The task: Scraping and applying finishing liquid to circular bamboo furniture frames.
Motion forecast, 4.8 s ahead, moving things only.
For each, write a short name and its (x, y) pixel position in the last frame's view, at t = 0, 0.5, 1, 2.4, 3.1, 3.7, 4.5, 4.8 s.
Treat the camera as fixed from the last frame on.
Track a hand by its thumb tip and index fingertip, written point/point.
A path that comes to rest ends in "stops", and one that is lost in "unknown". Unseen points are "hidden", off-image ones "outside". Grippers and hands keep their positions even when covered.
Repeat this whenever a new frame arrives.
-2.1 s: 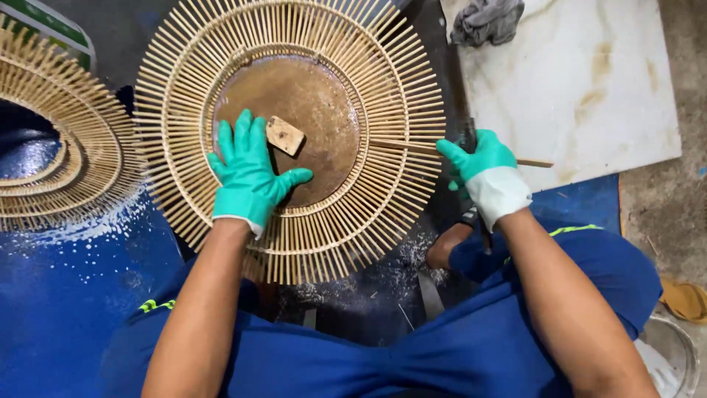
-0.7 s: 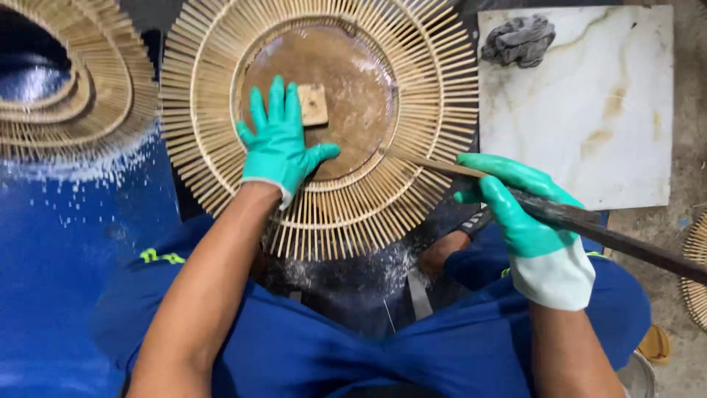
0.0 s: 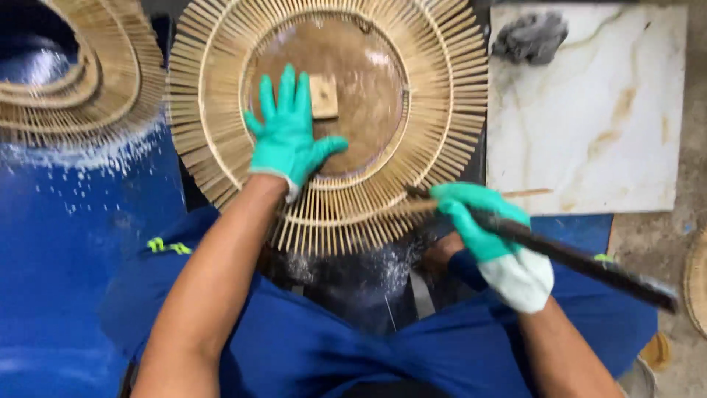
long dark metal scraper tool: (544, 247) (605, 158) (540, 108) (525, 113) (518, 119) (468, 263) (462, 271) (466, 271)
thin bamboo stick: (453, 203) (505, 158) (511, 142) (500, 145) (501, 145) (442, 235) stops
left hand: (346, 146)/(302, 74) (342, 150)/(306, 80) (345, 144)/(304, 71) (348, 143)/(304, 65) (351, 149)/(308, 63) (351, 145)/(309, 61) (349, 150)/(309, 76) (344, 151)/(313, 78)
right hand: (456, 211)/(445, 192) (513, 160)/(506, 152) (498, 132)/(508, 139) (491, 137)/(496, 146) (485, 139)/(494, 144) (457, 230)/(445, 212) (457, 247)/(446, 229) (463, 239)/(455, 217)

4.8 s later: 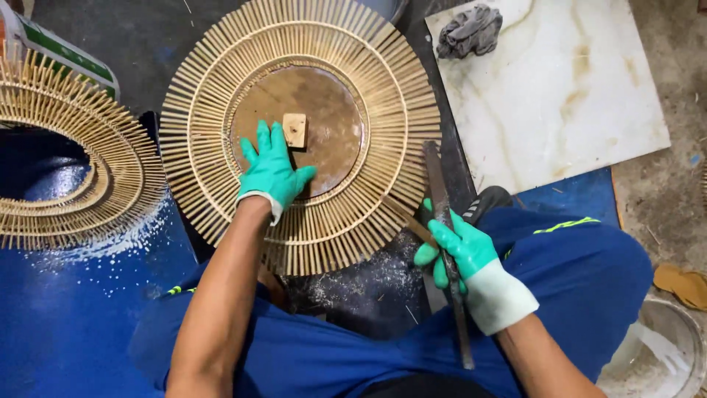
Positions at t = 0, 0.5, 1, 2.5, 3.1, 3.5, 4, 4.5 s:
long dark metal scraper tool: (447, 252) (446, 244) (431, 272) (471, 122) (443, 241) (529, 95) (457, 112) (473, 102)
thin bamboo stick: (416, 226) (419, 218) (396, 245) (457, 140) (410, 222) (490, 134) (454, 135) (467, 123)
left hand: (317, 173)/(274, 118) (324, 174)/(273, 116) (327, 164)/(269, 117) (319, 184)/(267, 123) (315, 182)/(266, 122) (304, 182)/(272, 126) (315, 182)/(268, 123) (307, 178)/(268, 119)
right hand: (434, 223)/(427, 205) (429, 216)/(419, 203) (412, 241)/(406, 226) (445, 135)/(475, 97) (426, 216)/(418, 201) (474, 130)/(499, 101) (434, 128)/(445, 130) (445, 117)/(460, 122)

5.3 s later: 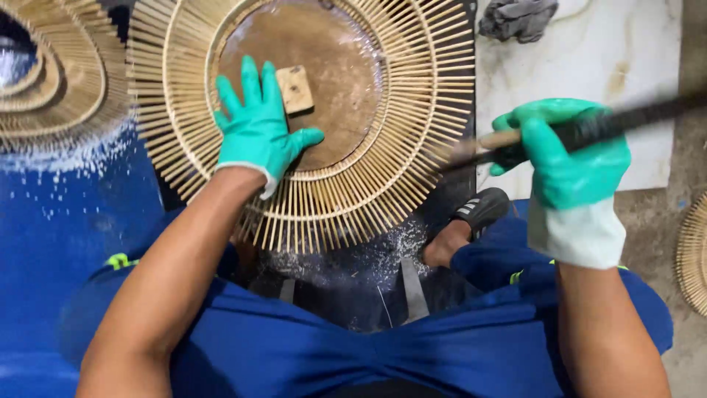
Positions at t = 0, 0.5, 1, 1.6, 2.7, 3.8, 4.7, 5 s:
long dark metal scraper tool: (585, 130) (548, 195) (571, 195) (510, 89) (568, 173) (521, 95) (476, 245) (482, 245)
thin bamboo stick: (497, 139) (450, 177) (466, 176) (495, 118) (472, 158) (498, 124) (435, 234) (446, 240)
left hand: (320, 141)/(262, 67) (321, 139)/(265, 64) (312, 146)/(271, 65) (321, 146)/(281, 68) (318, 143)/(276, 65) (319, 150)/(268, 64) (328, 137)/(258, 68) (322, 141)/(261, 65)
right hand: (515, 124)/(517, 120) (446, 189)/(436, 168) (462, 175)/(457, 156) (477, 107)/(490, 114) (472, 161)/(466, 147) (477, 112)/(490, 122) (465, 204)/(447, 200) (473, 206)/(453, 197)

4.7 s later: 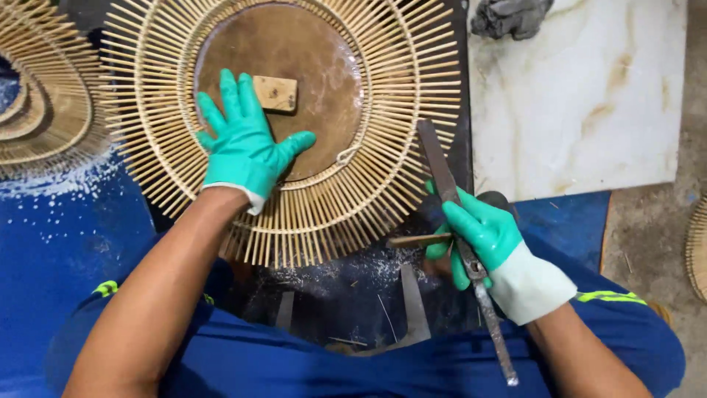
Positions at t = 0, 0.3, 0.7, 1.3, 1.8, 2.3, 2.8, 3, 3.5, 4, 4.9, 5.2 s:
round bamboo spoke frame: (279, 91) (285, 99) (287, 99) (304, 98) (298, 105) (299, 101) (305, 96) (308, 93) (288, 106) (276, 107) (304, 120) (288, 105)
long dark metal scraper tool: (465, 250) (472, 250) (480, 259) (539, 117) (503, 113) (520, 113) (530, 117) outside outside outside hidden hidden
thin bamboo stick: (423, 240) (435, 246) (444, 240) (517, 136) (484, 136) (504, 127) (516, 127) outside (623, 366) (592, 378) hidden hidden
wooden turntable disc with center block: (278, 93) (283, 100) (286, 100) (298, 100) (295, 106) (297, 103) (303, 99) (304, 93) (278, 95) (268, 93) (278, 101) (278, 101)
left hand: (314, 144)/(242, 78) (309, 148)/(245, 75) (302, 153)/(252, 74) (312, 159)/(266, 74) (313, 165)/(276, 77) (309, 160)/(284, 80) (317, 159)/(287, 74) (323, 154)/(285, 69) (324, 152)/(256, 80) (308, 142)/(236, 79) (147, 92)/(81, 61) (102, 75)/(110, 84)
right hand: (452, 208)/(436, 205) (460, 210)/(442, 201) (460, 214)/(437, 202) (501, 135)/(569, 89) (469, 132)/(525, 82) (490, 122)/(550, 74) (509, 124)/(562, 77) (693, 160)/outside (634, 392)/(647, 388) outside (501, 171)/(480, 179) (462, 119)/(453, 129)

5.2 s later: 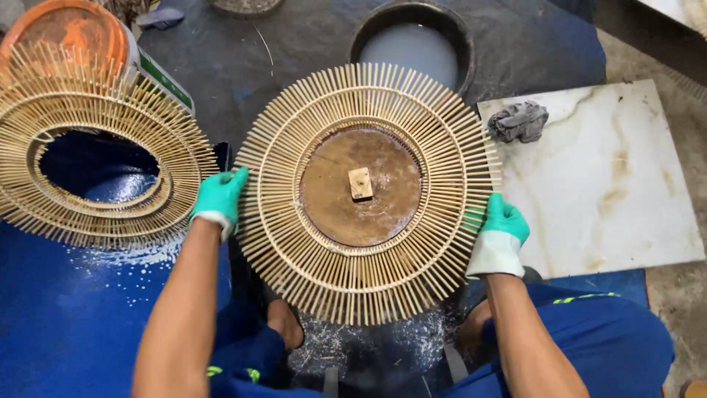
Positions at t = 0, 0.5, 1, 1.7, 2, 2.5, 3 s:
round bamboo spoke frame: (365, 189) (363, 217) (359, 229) (357, 219) (367, 229) (399, 204) (379, 203)
left hand: (246, 173)/(244, 178) (254, 275)/(249, 290) (348, 128)/(336, 128) (332, 117)/(330, 120) (337, 128)/(333, 130) (310, 146)/(308, 138) (265, 233)/(272, 233)
right hand: (493, 196)/(487, 203) (467, 147)/(467, 156) (426, 123)/(440, 123) (345, 121)/(363, 118) (349, 126)/(373, 122) (528, 207)/(521, 218) (516, 184)/(507, 187)

